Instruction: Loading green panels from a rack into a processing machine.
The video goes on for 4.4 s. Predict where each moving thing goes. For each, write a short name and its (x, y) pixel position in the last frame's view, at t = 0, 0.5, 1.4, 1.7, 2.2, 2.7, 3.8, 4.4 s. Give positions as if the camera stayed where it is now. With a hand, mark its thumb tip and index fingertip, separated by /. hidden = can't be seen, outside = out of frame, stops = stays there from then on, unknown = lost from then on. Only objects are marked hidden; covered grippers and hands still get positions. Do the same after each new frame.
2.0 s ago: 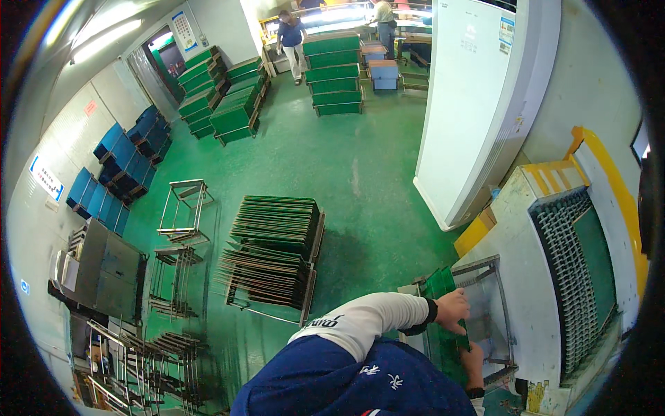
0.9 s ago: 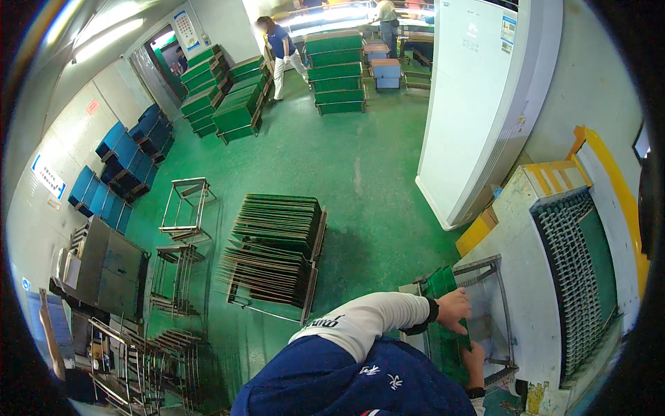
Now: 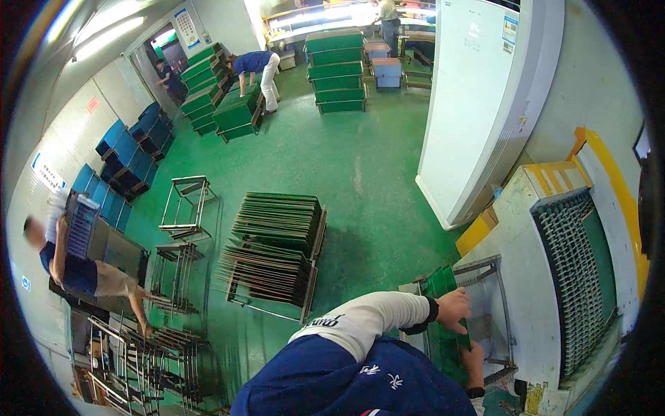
green panel: (449, 324) (449, 324) (450, 327) (453, 329) (453, 327) (476, 325) (583, 311) (598, 282)
green panel: hidden hidden hidden hidden (434, 343) (434, 318) (434, 347) (436, 345)
left hand: (461, 334)/(460, 316) (461, 334)/(461, 317) (455, 336)/(461, 320) (441, 331)/(445, 322) (440, 333)/(443, 323) (440, 335)/(446, 324) (441, 322)/(443, 316) (441, 324)/(442, 317)
right hand: (462, 349)/(464, 346) (463, 349)/(464, 346) (465, 347)/(468, 346) (465, 349)/(468, 347) (466, 349)/(469, 347) (504, 358)/(512, 354) (559, 344)/(559, 339) (575, 296)/(566, 293)

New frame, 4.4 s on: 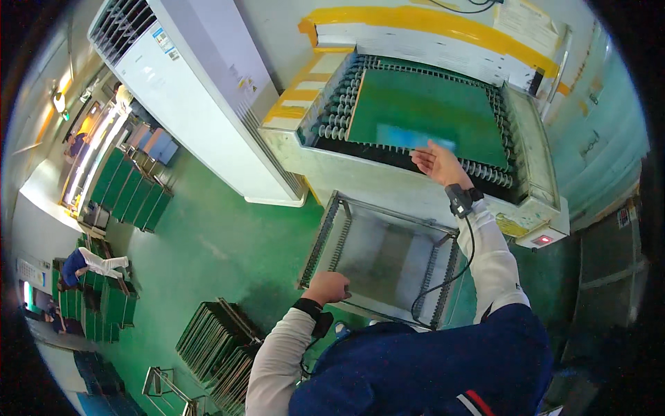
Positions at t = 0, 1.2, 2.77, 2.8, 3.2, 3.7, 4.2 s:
green panel: (426, 114) (402, 120) (179, 300) stops
green panel: (366, 310) (362, 296) stops
left hand: (347, 296)/(343, 290) (349, 293)/(346, 287) (359, 294)/(356, 284) stops
right hand: (430, 140)/(418, 149) (420, 143)/(423, 127) (391, 298)/(396, 290) stops

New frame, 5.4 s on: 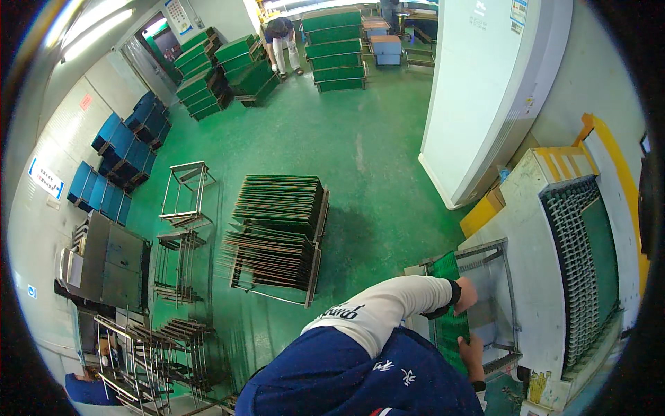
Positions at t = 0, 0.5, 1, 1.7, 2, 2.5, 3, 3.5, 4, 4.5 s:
green panel: (451, 314) (451, 316) (449, 318) (448, 316) (455, 314) (481, 322) (568, 289) (565, 292) (568, 277) (568, 277)
left hand: (452, 315)/(459, 306) (454, 315)/(458, 307) (451, 307)/(455, 304) (446, 306)/(450, 305) (457, 302)/(462, 300) (514, 321)/(519, 312) (433, 253)/(431, 250) (366, 271)/(362, 274) (367, 278)/(363, 280) (369, 282)/(366, 283)
right hand: (460, 340)/(464, 339) (460, 339)/(466, 342) (458, 339)/(464, 338) (454, 341)/(459, 339) (462, 341)/(468, 339) (508, 356)/(516, 351) (569, 351)/(570, 346) (562, 317)/(561, 314) (560, 292)/(550, 288) (562, 292)/(550, 285)

